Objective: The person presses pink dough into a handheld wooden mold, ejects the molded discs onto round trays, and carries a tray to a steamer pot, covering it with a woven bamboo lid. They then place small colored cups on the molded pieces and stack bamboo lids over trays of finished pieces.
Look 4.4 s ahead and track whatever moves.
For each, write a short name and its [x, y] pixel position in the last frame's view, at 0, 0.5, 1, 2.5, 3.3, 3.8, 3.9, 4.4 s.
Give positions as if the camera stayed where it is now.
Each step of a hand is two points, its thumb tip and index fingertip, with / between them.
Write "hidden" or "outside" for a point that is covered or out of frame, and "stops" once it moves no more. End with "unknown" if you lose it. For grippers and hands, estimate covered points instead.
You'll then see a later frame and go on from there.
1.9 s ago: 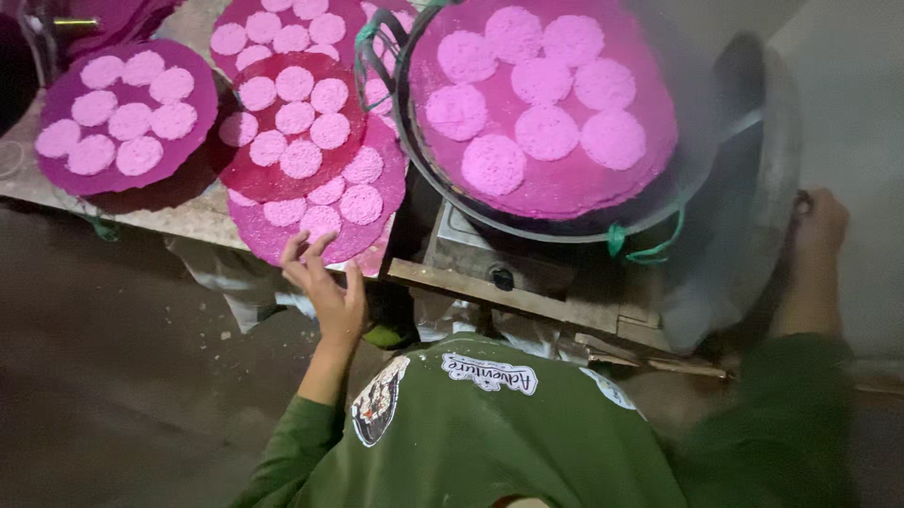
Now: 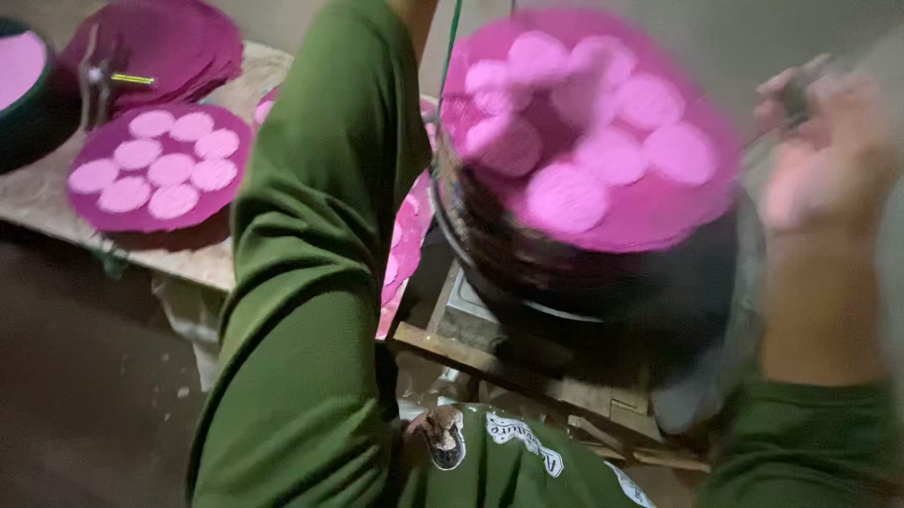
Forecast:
magenta mesh sheet with nine dough discs: [590, 130] [267, 209] outside outside outside outside outside outside

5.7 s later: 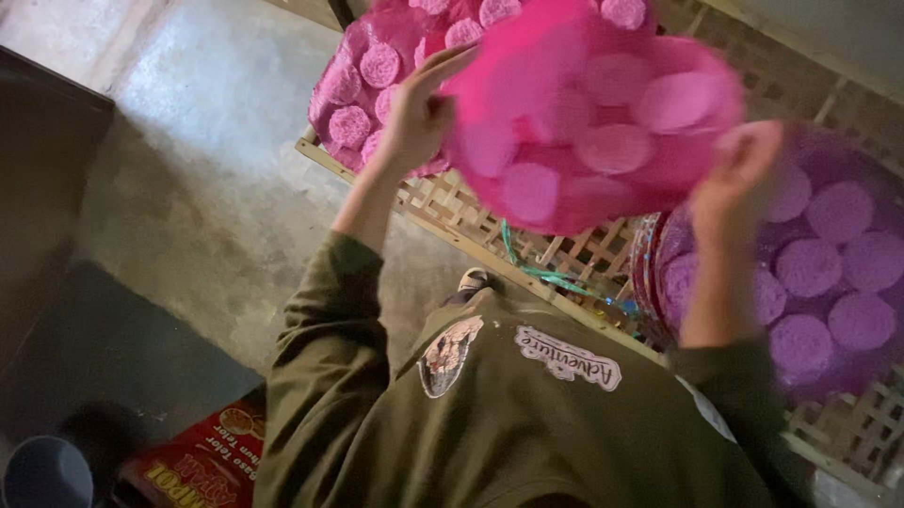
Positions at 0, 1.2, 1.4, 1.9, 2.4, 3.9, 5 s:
magenta mesh sheet with nine dough discs: [593, 113] [438, 142] stops
magenta mesh sheet with nine dough discs: [808, 261] [731, 244] [747, 247] [728, 64] [618, 37] stops
dark blue plastic cup: hidden hidden hidden hidden hidden [836, 243] outside
pink plastic cup: hidden hidden hidden hidden [652, 164] [643, 326] hidden
left hand: [440, 106]/[472, 59] [655, 141]/[658, 120] [673, 144]/[674, 122] outside [581, 135]/[587, 127] [613, 345]/[660, 311] [557, 195]/[561, 172]
right hand: [729, 141]/[728, 148] [819, 325]/[831, 327] [860, 322]/[861, 322] outside [846, 266]/[890, 273] [798, 217]/[887, 203] [864, 491]/outside

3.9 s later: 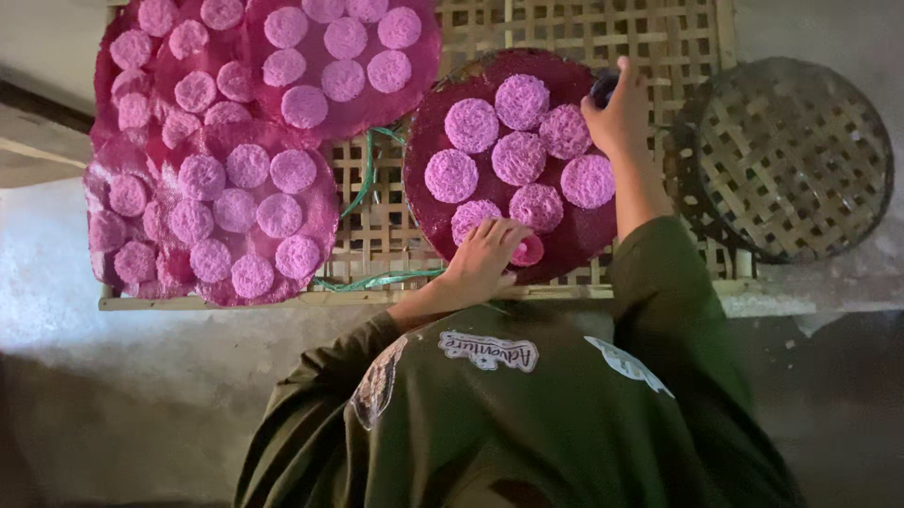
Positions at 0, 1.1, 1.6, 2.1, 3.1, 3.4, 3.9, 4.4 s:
dark red mesh sheet with eight dough discs: [516, 162] [516, 162] [511, 157] [531, 158] [303, 112] [317, 134] stops
round woven bamboo tray: hidden hidden hidden [491, 146] [491, 146] [533, 168] [783, 143] [771, 147]
dark blue plastic cup: [605, 92] [809, 293] [797, 297] stops
left hand: [513, 281]/[525, 230] [386, 189]/[379, 169] [416, 139]/[398, 118] [447, 129]/[433, 113] [349, 139]/[342, 122] [420, 187]/[408, 170] [471, 150]/[451, 102] [478, 92]/[439, 38]
right hand: [577, 88]/[625, 36] [780, 263]/[833, 272] [625, 159]/[638, 164] [656, 168]/[665, 169] [612, 168]/[634, 157] [628, 205]/[645, 196] [835, 235]/[837, 238] [564, 122]/[607, 73]

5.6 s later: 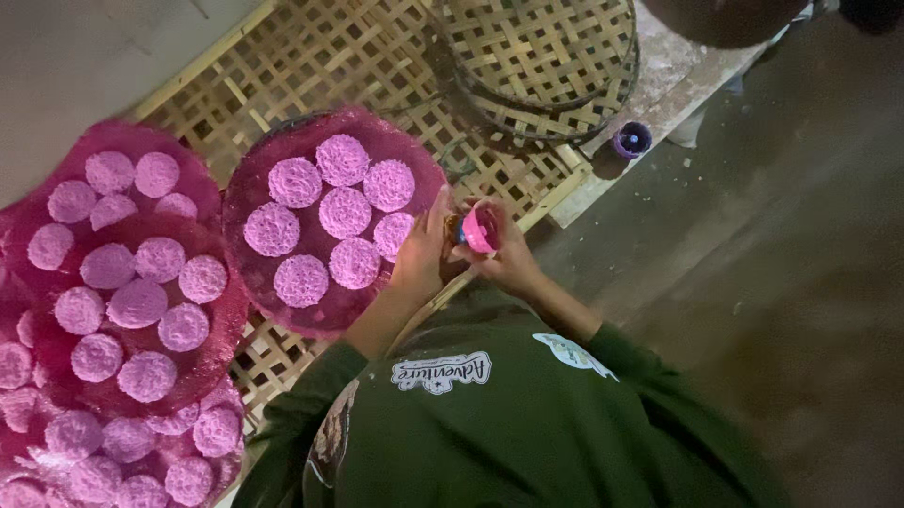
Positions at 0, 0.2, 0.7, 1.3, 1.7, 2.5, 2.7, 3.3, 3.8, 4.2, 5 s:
dark red mesh sheet with eight dough discs: [339, 222] [339, 222] [339, 222] [339, 222] [330, 187] [199, 363] stops
round woven bamboo tray: hidden hidden hidden hidden hidden [330, 184] [369, 178] [492, 11] [533, 4] stops
pink plastic cup: [482, 227] [486, 223] [555, 185] [633, 112] stops
olive green plastic cup: hidden hidden hidden hidden hidden hidden hidden [285, 235] [284, 244] [301, 262] hidden
brown plastic cup: hidden hidden hidden hidden hidden hidden hidden [413, 252] [412, 248] [304, 129] [533, 168]
blue plastic cup: hidden hidden hidden hidden hidden hidden hidden [309, 110] [309, 110] [308, 111] [511, 175]
left hand: [453, 257]/[439, 186] [473, 255]/[461, 182] [496, 250]/[469, 174] [270, 275]/[243, 268] [264, 242]/[248, 238] outside [269, 282]/[252, 270] [299, 221]/[264, 198] [302, 245]/[254, 229] [323, 273]/[274, 246] [427, 265]/[377, 206]
right hand: [457, 250]/[474, 206] [475, 243]/[488, 197] [542, 194]/[555, 159] [546, 108]/[568, 81] [402, 111]/[402, 110] [320, 240]/[321, 232] [447, 151]/[461, 124] [582, 60]/[594, 60] [431, 237]/[428, 190] [313, 139]/[279, 90] [511, 180]/[511, 151]

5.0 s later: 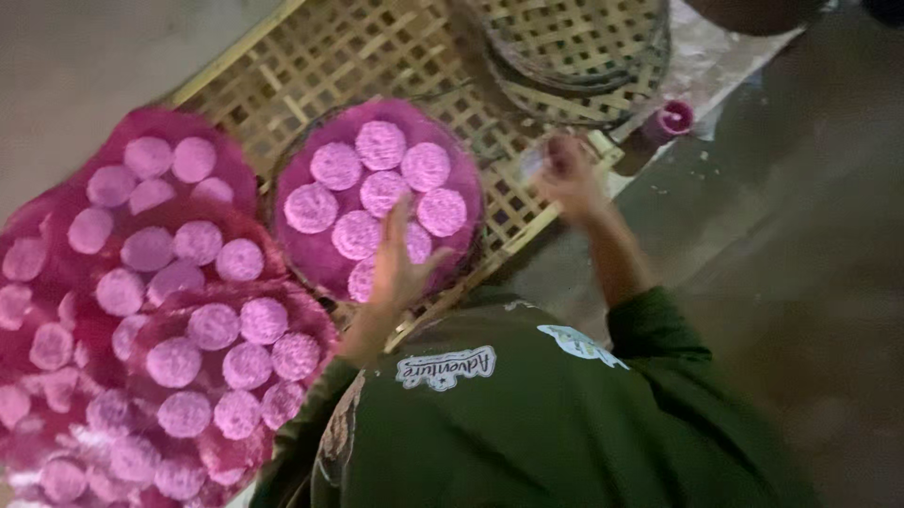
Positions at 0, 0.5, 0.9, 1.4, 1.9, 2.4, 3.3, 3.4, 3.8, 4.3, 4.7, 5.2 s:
magenta mesh sheet with nine dough discs: [379, 198] [379, 198] [379, 198] [382, 175] [363, 160] [184, 165] stops
round woven bamboo tray: hidden hidden [363, 182] [363, 182] [363, 182] [363, 182] outside outside [549, 1] stops
brown plastic cup: [559, 155] [678, 101] [677, 90] [677, 90] [677, 90] [677, 90] [677, 90] [677, 90] [677, 90] [677, 90] [677, 90] hidden
light green plastic cup: hidden hidden hidden hidden hidden hidden [340, 252] [340, 252] [340, 252] [394, 225] [440, 202] hidden
orange plastic cup: hidden hidden hidden hidden hidden hidden [449, 143] [449, 143] [445, 141] [347, 251] [452, 195] [690, 89]
left hand: [450, 253]/[402, 193] [336, 245]/[298, 224] [326, 248]/[286, 230] [313, 218]/[289, 207] [267, 220]/[258, 182] [32, 200]/[27, 197] [335, 165]/[300, 137] [332, 151]/[293, 120] [313, 118]/[280, 94] [370, 263]/[323, 234] [420, 266]/[390, 221] [424, 272]/[414, 249]
right hand: [536, 168]/[536, 138] [648, 108]/[676, 83] [508, 118]/[511, 88] [406, 92]/[406, 64] [354, 58]/[368, 55] [293, 80]/[279, 45] [631, 11]/[636, 35] [603, 20]/[620, 37] [431, 141]/[436, 109] [343, 276]/[323, 237] [444, 221]/[435, 179] [667, 94]/[712, 50]

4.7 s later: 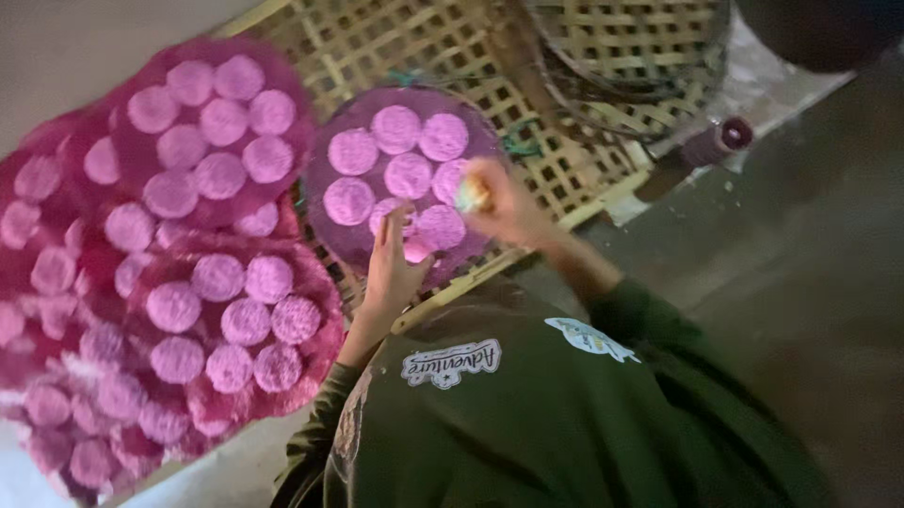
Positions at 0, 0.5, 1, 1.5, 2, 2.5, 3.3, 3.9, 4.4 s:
pale purple mesh sheet with dough discs: [405, 183] [405, 183] [405, 183] [401, 161] [385, 151] [251, 234] stops
bamboo tray with green string handles: hidden hidden hidden [387, 169] [387, 169] [387, 169] [434, 171] [535, 70] outside
orange plastic cup: [476, 192] [733, 122] [742, 125] stops
left hand: [431, 257]/[408, 208] [432, 263]/[426, 238] [377, 255]/[371, 243] [330, 217]/[306, 207] [317, 208]/[294, 154] [138, 272]/[106, 242] [419, 241]/[427, 240] [451, 234]/[465, 222] [639, 180]/[652, 152]
right hand: [462, 217]/[461, 173] [708, 123]/[763, 86] [556, 133]/[563, 112] [470, 114]/[476, 111] [435, 79]/[439, 81] [355, 151]/[353, 142] [513, 153]/[522, 148] [678, 158]/[685, 122] outside

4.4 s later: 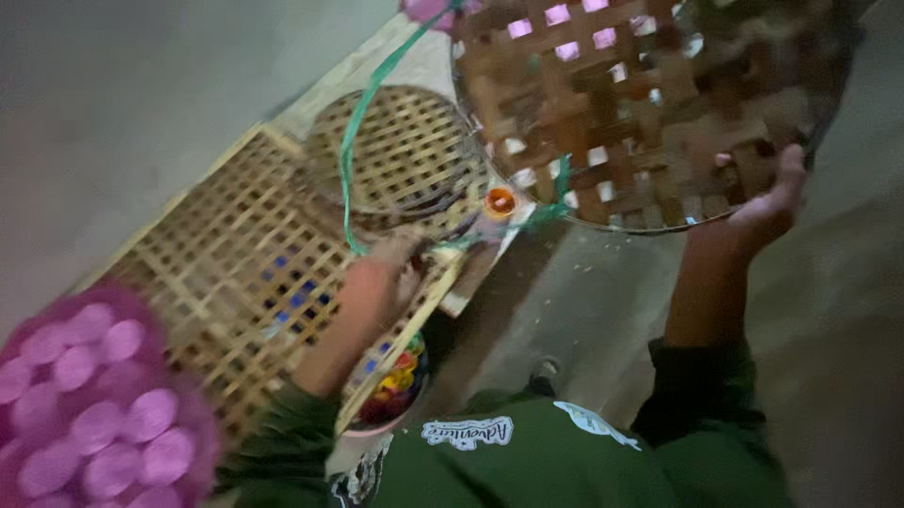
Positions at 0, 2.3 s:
bamboo tray with green string handles: [650, 92] outside
left hand: [421, 266]/[421, 241] outside

